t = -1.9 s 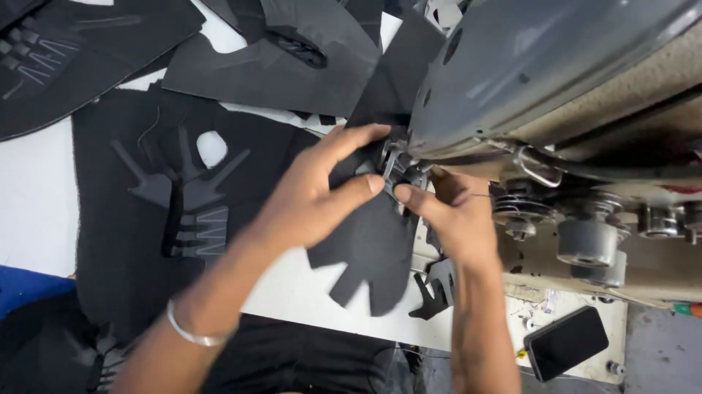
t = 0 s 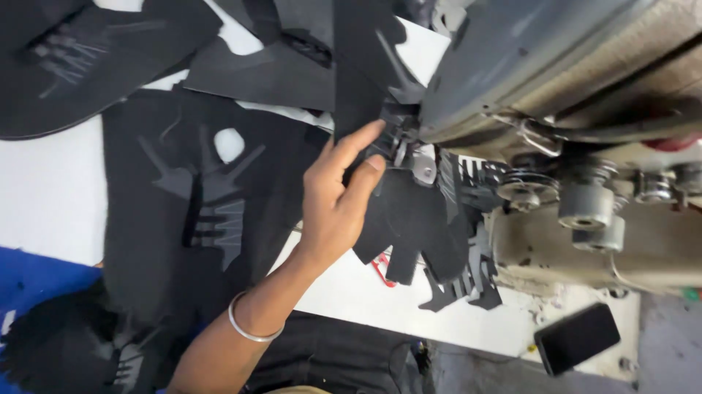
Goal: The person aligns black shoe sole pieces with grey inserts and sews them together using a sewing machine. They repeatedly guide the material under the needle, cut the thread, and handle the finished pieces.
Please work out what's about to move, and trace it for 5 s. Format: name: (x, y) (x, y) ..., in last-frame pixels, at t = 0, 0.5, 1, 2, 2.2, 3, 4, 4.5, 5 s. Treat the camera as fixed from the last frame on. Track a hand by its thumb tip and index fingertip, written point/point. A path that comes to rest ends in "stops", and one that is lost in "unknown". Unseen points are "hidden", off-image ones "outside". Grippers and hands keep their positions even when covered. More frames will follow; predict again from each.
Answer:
black shoe upper with grey inserts: (395, 159) (411, 160) (406, 147) (396, 140) (408, 142) (398, 56) stops
black shoe upper with grey inserts: (197, 202) (197, 202) (197, 202) (197, 202) (197, 202) (197, 202) (198, 206) (186, 243) (204, 231)
grey slotted insert: (466, 276) (466, 276) (466, 276) hidden hidden (471, 277) (496, 255) (467, 282) (186, 230)
left hand: (380, 162)/(381, 126) (391, 156)/(395, 121) (388, 166)/(384, 129) (398, 163)/(397, 135) (397, 154)/(405, 127) (179, 217)/(110, 193) (199, 218)/(140, 201) (141, 246)/(135, 196) (175, 217)/(182, 204)

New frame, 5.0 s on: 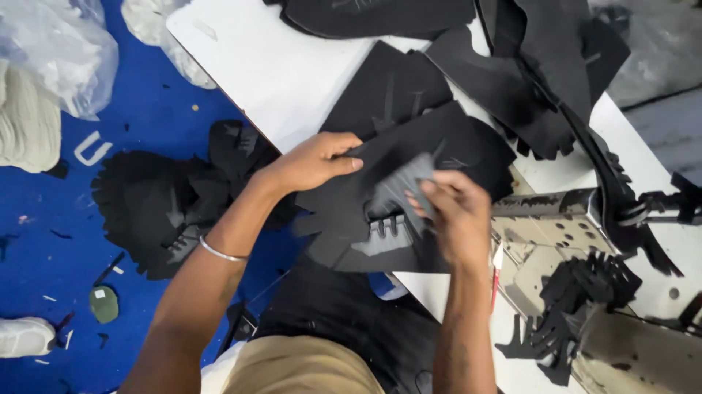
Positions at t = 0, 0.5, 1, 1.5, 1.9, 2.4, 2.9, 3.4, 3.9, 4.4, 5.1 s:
black shoe upper with grey inserts: (395, 192) (391, 189) (390, 188) (386, 191) (388, 190) (392, 191) (453, 235) (539, 345) (552, 325) (605, 274) (577, 227)
grey slotted insert: (404, 186) (378, 173) (381, 180) (376, 182) (376, 185) (376, 184) (455, 265) (527, 369) (546, 347) (598, 290) (624, 227)
left hand: (362, 163)/(364, 154) (364, 177)/(364, 149) (363, 174)/(362, 149) (362, 169)/(361, 147) (357, 183)/(358, 142) (352, 179)/(357, 149) (418, 250)/(430, 207) (508, 353)/(518, 306) (543, 334)/(575, 283) (597, 276)/(599, 268) (612, 218)/(613, 205)
right hand: (430, 187)/(430, 183) (397, 165)/(396, 171) (400, 173)/(395, 175) (398, 172)/(393, 176) (393, 175)/(396, 178) (424, 217)/(434, 210) (470, 258)/(493, 220) (512, 376)/(554, 350) (516, 351)/(563, 322) (566, 307)/(617, 280) (599, 245)/(640, 230)

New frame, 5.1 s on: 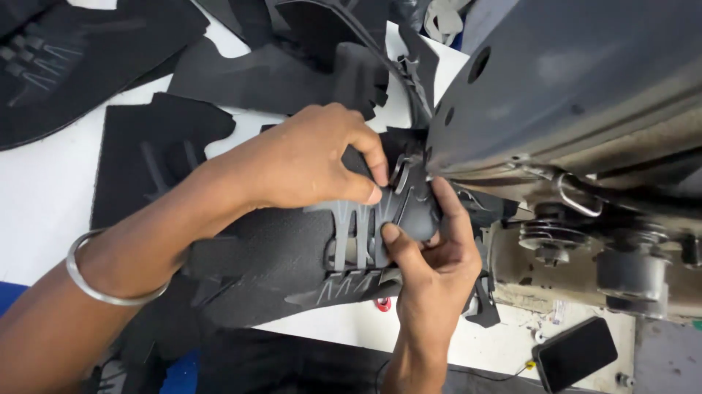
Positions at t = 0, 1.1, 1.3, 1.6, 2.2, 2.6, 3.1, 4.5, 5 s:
black shoe upper with grey inserts: (340, 230) (335, 202) (337, 198) (352, 199) (346, 199) (345, 207) (346, 222) (383, 204) (381, 206)
grey slotted insert: (353, 224) (365, 200) (364, 199) (374, 211) (371, 204) (372, 204) (379, 211) (403, 243) (401, 242)
left hand: (371, 200)/(376, 178) (391, 265)/(393, 238) (371, 255)/(382, 236) (388, 244)/(399, 225) (390, 264)/(403, 222) (393, 194)/(404, 108) (386, 192)/(388, 170) (396, 213)/(394, 193) (391, 193)/(389, 175)
right hand: (390, 226)/(432, 180) (394, 250)/(394, 236) (402, 249)/(397, 231) (412, 244)/(420, 209) (403, 231)/(429, 201) (399, 222)/(428, 193) (405, 210)/(433, 185) unknown

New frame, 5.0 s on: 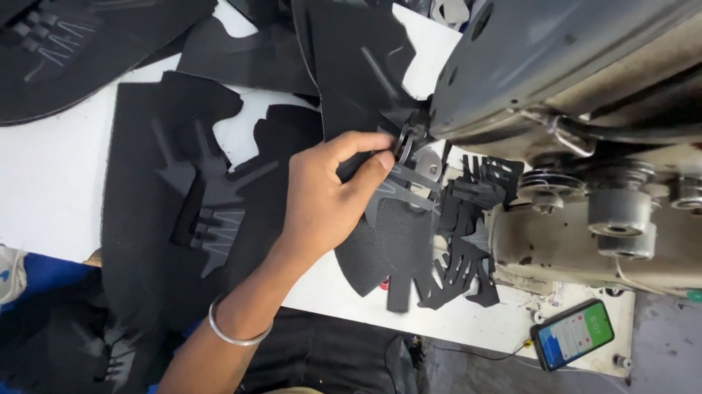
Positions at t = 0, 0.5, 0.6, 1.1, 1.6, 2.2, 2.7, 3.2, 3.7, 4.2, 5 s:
black shoe upper with grey inserts: hidden hidden hidden (229, 11) (246, 13) (281, 33) (279, 36) (309, 43) (319, 34) stops
black shoe upper with grey inserts: (378, 159) (376, 157) (377, 152) (348, 167) (348, 167) (348, 167) (348, 167) (348, 167) (389, 164) (444, 154) (417, 147)
grey slotted insert: (397, 186) (397, 188) (402, 181) (369, 188) (369, 188) (369, 188) (369, 188) (369, 188) (411, 180) (449, 170) (443, 149)
red thread snips: (385, 285) (385, 285) (385, 285) (320, 262) (254, 224) (266, 157) (284, 159) (295, 136) (376, 209) (430, 259) (430, 259)
left hand: (387, 155)/(386, 139) (389, 155)/(391, 141) (388, 153)/(386, 136) (326, 125)/(243, 59) (321, 115)/(312, 100) (314, 114)/(315, 92) (307, 117)/(308, 100) (301, 103)/(295, 100) (292, 86)/(250, 34) (420, 162)/(427, 118) (409, 139)/(414, 117)

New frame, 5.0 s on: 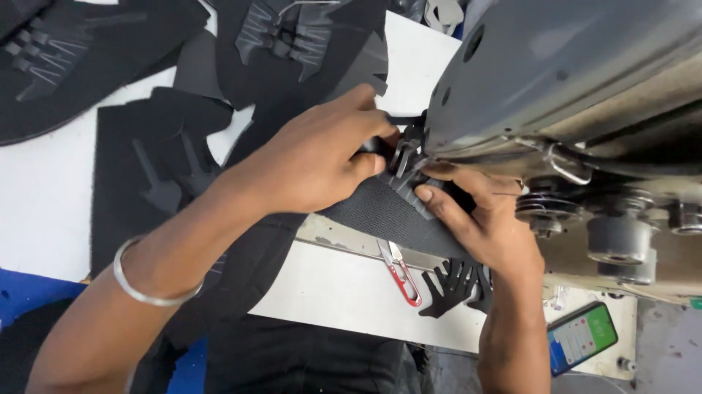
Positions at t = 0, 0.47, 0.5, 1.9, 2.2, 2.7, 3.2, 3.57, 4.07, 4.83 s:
black shoe upper with grey inserts: (384, 181) (387, 184) (386, 184) (398, 203) (399, 195) (400, 188) (397, 188) (391, 187) (382, 192) (343, 182)
grey slotted insert: (411, 184) (406, 217) (407, 220) (415, 228) (418, 219) (419, 215) (417, 215) (408, 216) (400, 209) (374, 177)
left hand: (382, 163)/(387, 137) (389, 159)/(364, 92) (392, 174)/(355, 105) (399, 207)/(395, 152) (404, 201)/(398, 150) (414, 200)/(396, 151) (418, 195)/(394, 146) (411, 201)/(387, 150) (394, 200)/(389, 152) (383, 158)/(408, 152)
right hand: (422, 195)/(427, 169) (413, 222)/(436, 192) (419, 225)/(438, 194) (441, 199)/(440, 214) (432, 195)/(433, 211) (446, 193)/(441, 209) (443, 200)/(439, 203) (429, 191)/(443, 154) (420, 202)/(433, 148) (394, 192)/(438, 169)

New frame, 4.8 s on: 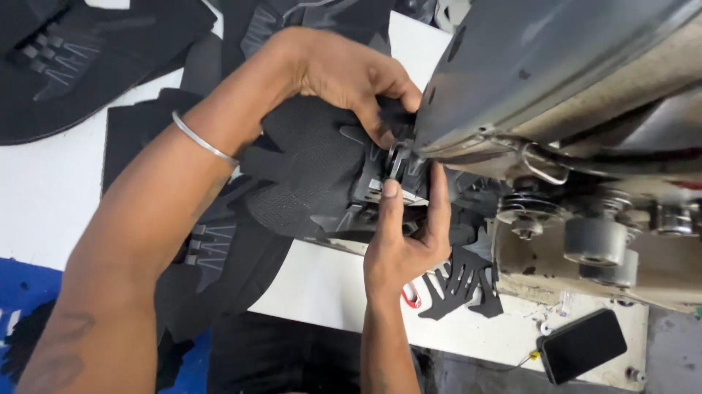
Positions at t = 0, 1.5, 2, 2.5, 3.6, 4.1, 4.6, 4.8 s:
black shoe upper with grey inserts: (346, 170) (397, 162) (403, 174) (372, 170) (397, 178) stops
grey slotted insert: (375, 164) (399, 167) (416, 180) (414, 169) (406, 178) stops
left hand: (385, 152)/(410, 148) (391, 176)/(387, 145) (417, 194)/(415, 181) (427, 199)/(419, 189) (393, 192)/(385, 142) stops

